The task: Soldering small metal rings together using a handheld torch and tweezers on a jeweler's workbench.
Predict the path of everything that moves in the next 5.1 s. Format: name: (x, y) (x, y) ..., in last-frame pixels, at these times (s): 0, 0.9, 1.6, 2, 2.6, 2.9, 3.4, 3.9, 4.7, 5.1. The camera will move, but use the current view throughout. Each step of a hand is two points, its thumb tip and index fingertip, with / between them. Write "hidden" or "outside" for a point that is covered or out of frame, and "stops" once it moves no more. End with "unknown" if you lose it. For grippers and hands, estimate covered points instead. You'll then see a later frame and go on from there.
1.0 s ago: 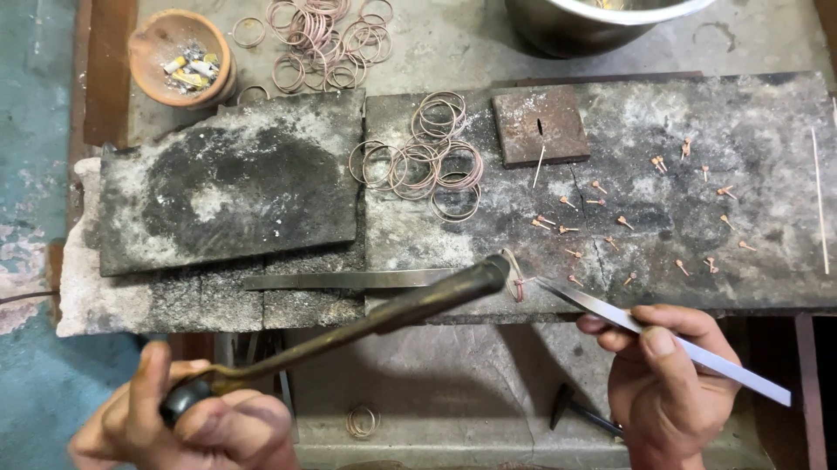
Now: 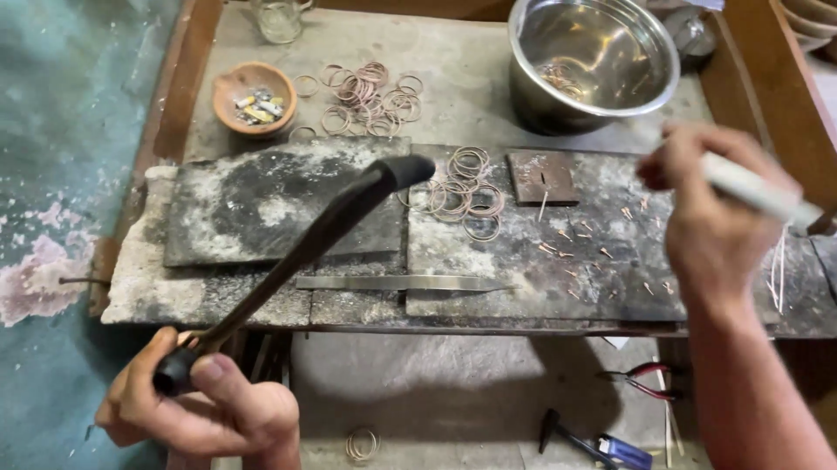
handheld soldering torch: (290, 268) (280, 254) (304, 256) (427, 211) (496, 217) (497, 218) (465, 184) (380, 182) (364, 306) (403, 326)
long pointed steel tweezers: (732, 179) (549, 179) (662, 220) (661, 326) (622, 320) (622, 320) (600, 379) (612, 386) (677, 256) (626, 340)
thin copper ring: (469, 162) (466, 159) (537, 207) (529, 276) (517, 280) (517, 281) (527, 280) stops
left hand: (204, 364)/(162, 338) (187, 354)/(157, 330) (216, 340)/(181, 318) (378, 287)/(362, 264) (440, 292)/(423, 273) (441, 292)/(426, 271) (431, 281)/(391, 255) (354, 295)/(308, 274) (272, 344)/(243, 316) (290, 360)/(270, 309)
right hand: (670, 137)/(660, 134) (517, 173)/(518, 162) (595, 235)/(590, 212) (624, 331)/(619, 305) (616, 325)/(609, 306) (615, 326)/(608, 308) (567, 372)/(573, 351) (598, 381)/(598, 360) (635, 245)/(640, 230) (614, 348)/(627, 331)

